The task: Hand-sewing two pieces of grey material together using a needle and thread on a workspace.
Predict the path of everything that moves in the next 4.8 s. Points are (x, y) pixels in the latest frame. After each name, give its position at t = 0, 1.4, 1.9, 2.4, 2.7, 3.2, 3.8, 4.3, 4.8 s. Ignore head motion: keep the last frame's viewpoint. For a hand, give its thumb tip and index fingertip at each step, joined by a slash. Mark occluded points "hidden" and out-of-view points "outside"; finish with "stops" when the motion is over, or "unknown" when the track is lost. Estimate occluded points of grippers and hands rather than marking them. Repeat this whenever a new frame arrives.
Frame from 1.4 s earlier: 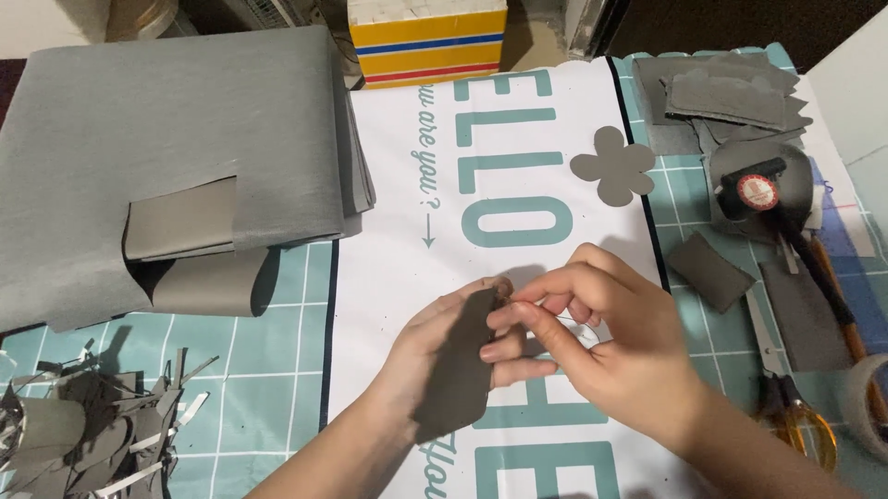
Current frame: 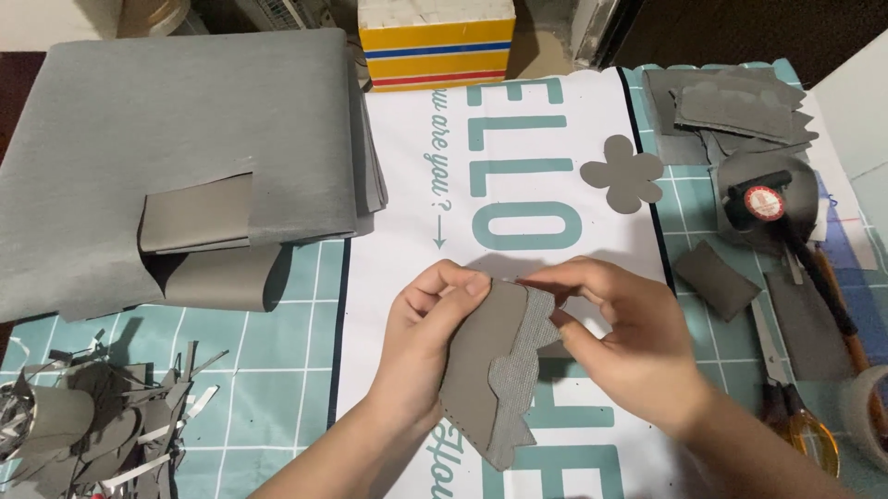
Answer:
grey layered material pieces with scalloped edge: (497, 366) (503, 361) (489, 343) (494, 348) (507, 350) (485, 285) (496, 297) (528, 336) (528, 315)
left hand: (482, 279)/(476, 301) (491, 279)/(486, 299) (483, 269)/(483, 277) (492, 273)/(491, 282) (500, 279)/(498, 287) (484, 232)/(477, 237) (500, 234)/(501, 241) (525, 278)/(519, 279) (519, 266)/(515, 268)
right hand: (559, 314)/(529, 282) (559, 331)/(518, 290) (538, 322)/(517, 275) (540, 327)/(514, 282) (519, 336)/(511, 287) (521, 275)/(506, 231) (541, 281)/(513, 238) (556, 291)/(540, 274) (549, 260)/(558, 237)

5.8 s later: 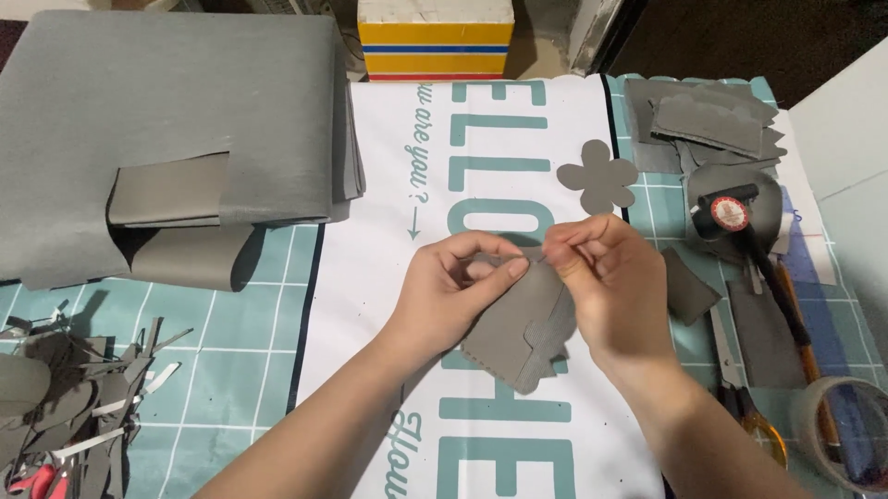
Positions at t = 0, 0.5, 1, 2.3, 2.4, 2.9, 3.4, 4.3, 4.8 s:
grey layered material pieces with scalloped edge: (523, 322) (515, 332) (511, 278) (497, 269) (493, 264) (469, 247) (483, 252) (515, 279) (518, 285)
sewing needle with thread: (542, 255) hidden hidden (516, 248) (514, 254) (630, 267) (636, 289) (528, 241) (525, 239)
left hand: (517, 269)/(517, 259) (511, 268)/(509, 266) (497, 239)/(497, 234) (484, 230)/(478, 229) (476, 225)/(474, 226) (436, 210)/(430, 219) (451, 213)/(442, 221) (499, 244)/(505, 231) (500, 244)/(506, 231)
right hand: (549, 236)/(554, 249) (538, 250)/(542, 273) (747, 188)/(743, 204) (539, 270)/(539, 270) (538, 284)/(539, 283) (707, 198)/(685, 234) (717, 206)/(696, 230) (547, 255)/(555, 260) (544, 255)/(549, 266)

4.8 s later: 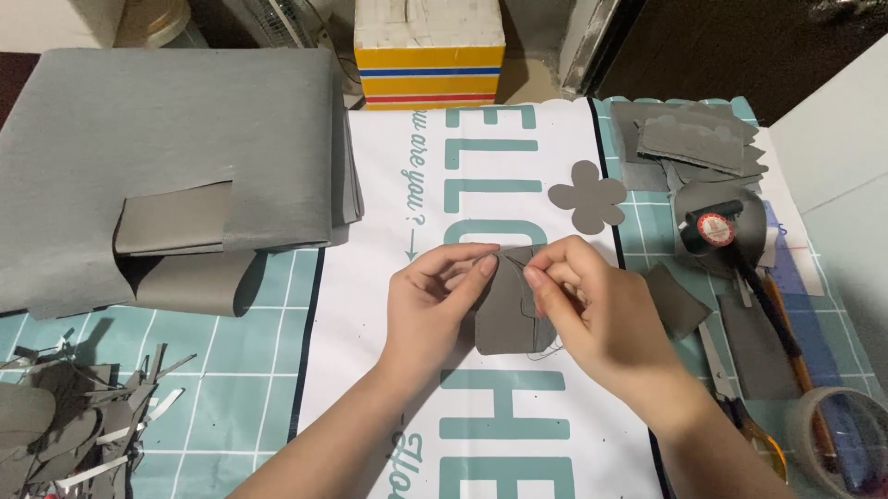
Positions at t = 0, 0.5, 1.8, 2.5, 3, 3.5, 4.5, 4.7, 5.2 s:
grey layered material pieces with scalloped edge: (509, 305) (518, 302) (536, 321) (516, 321) (481, 271) (487, 260) (530, 341) (523, 350) (505, 369)
sewing needle with thread: (515, 261) (515, 267) (549, 284) (552, 242) hidden hidden hidden (596, 256) (829, 177)
left hand: (491, 266)/(497, 253) (501, 280)/(502, 269) (533, 307)/(530, 296) (495, 269)/(489, 259) (445, 234)/(439, 230) (479, 263)/(453, 222) (518, 304)/(518, 284) (518, 305)/(519, 285) (507, 320)/(511, 316)
right hand: (534, 276)/(539, 286) (532, 283)/(540, 295) (559, 271)/(554, 277) (570, 233)/(544, 227) (525, 308)/(526, 261) (529, 289)/(553, 237) (591, 226)/(559, 232) (646, 211)/(632, 212) (801, 196)/(799, 207)

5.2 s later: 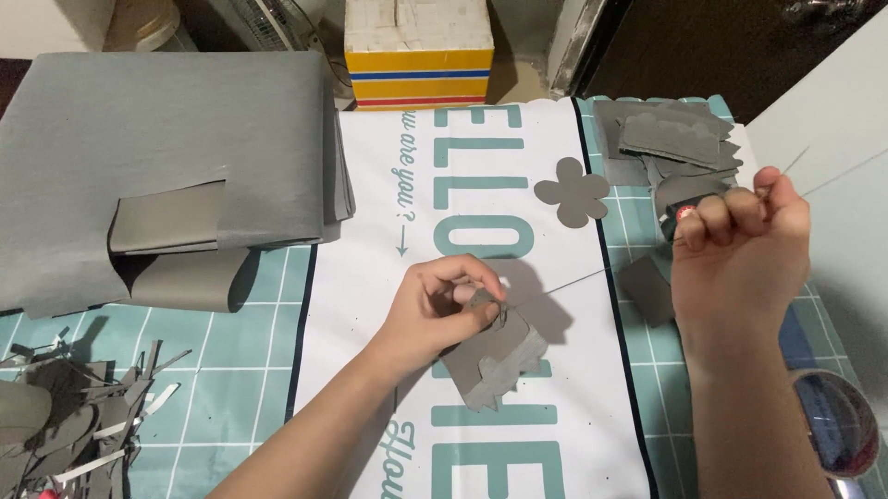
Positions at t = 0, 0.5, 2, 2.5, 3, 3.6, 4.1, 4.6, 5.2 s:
grey layered material pieces with scalloped edge: (493, 355) (493, 357) (478, 336) (448, 338) (511, 304) (501, 296) (506, 303) (504, 306) (479, 289)
sewing needle with thread: (791, 166) (842, 174) hidden (830, 180) (680, 218) (500, 263) (502, 262) (505, 270) (541, 235)
left hand: (494, 308)/(498, 303) (489, 303)/(489, 307) (473, 289)/(465, 291) (439, 286)/(431, 281) (483, 277)/(474, 272) (484, 267)/(487, 257) (480, 267)/(477, 263) (501, 289)/(500, 279) (455, 243)/(470, 246)
right hand: (766, 185)/(765, 195) (820, 187)/(809, 184) (604, 211)/(615, 209) (812, 189)/(807, 185) (707, 181)/(690, 163) (515, 279)/(519, 269) (519, 276)/(518, 268) (516, 279)/(516, 276) (551, 240)/(553, 230)

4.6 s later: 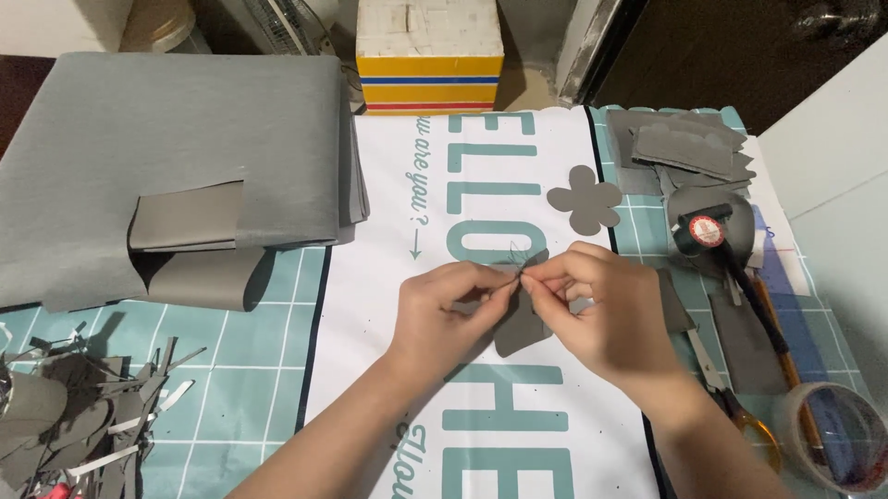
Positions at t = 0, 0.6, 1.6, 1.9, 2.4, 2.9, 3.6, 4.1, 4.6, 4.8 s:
grey layered material pieces with scalloped edge: (519, 310) (494, 293) (457, 328) (458, 328) (460, 328) (481, 331) (505, 333) (508, 321) (514, 319) (517, 321)
sewing needle with thread: (520, 274) (558, 241) (493, 287) (494, 286) (495, 287) (517, 275) (523, 267) hidden hidden hidden
left hand: (516, 294)/(516, 283) (471, 247)/(485, 250) (485, 270)/(495, 279) (484, 271)/(504, 280) (488, 280)/(507, 282) (498, 271)/(500, 284) (499, 269)/(502, 266) (514, 279)/(503, 256) (518, 286)/(514, 264) (516, 288)/(514, 266)
right hand: (531, 284)/(532, 281) (567, 246)/(570, 236) (511, 305)/(507, 296) (514, 302)/(510, 295) (512, 303)/(510, 297) (534, 275)/(529, 268) (549, 274)/(536, 270) (544, 275)/(530, 268) (552, 279)/(531, 268) (569, 297)/(532, 269)

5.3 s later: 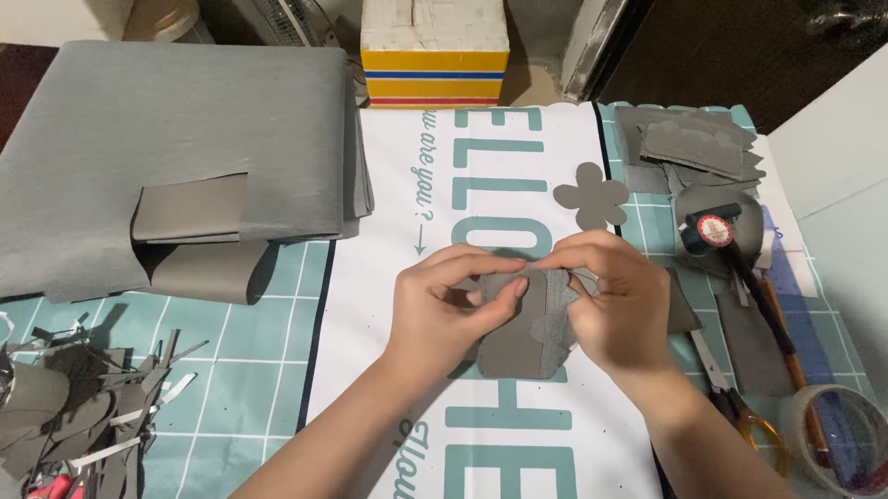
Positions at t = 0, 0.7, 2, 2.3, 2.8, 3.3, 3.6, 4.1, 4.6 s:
grey layered material pieces with scalloped edge: (524, 324) (511, 316) (527, 330) (519, 332) (527, 336) (528, 328) (498, 296) (496, 281) (517, 290)
sewing needle with thread: hidden hidden hidden hidden (529, 271) (616, 236) (865, 220) (674, 238) (520, 252)
left hand: (523, 289)/(523, 267) (510, 273)/(504, 252) (521, 293)/(518, 272) (525, 296)/(523, 271) (528, 291)/(525, 265) (527, 292)/(530, 273) (490, 263)/(493, 242) (484, 247)/(480, 231) (495, 253)/(502, 245)
right hand: (571, 275)/(540, 266) (560, 288)/(521, 258) (562, 257)/(538, 252) (530, 282)/(530, 278) (534, 271)/(538, 267) (632, 228)/(639, 235) (856, 190)/(854, 209) (626, 231)/(607, 264) (541, 269)/(532, 268)

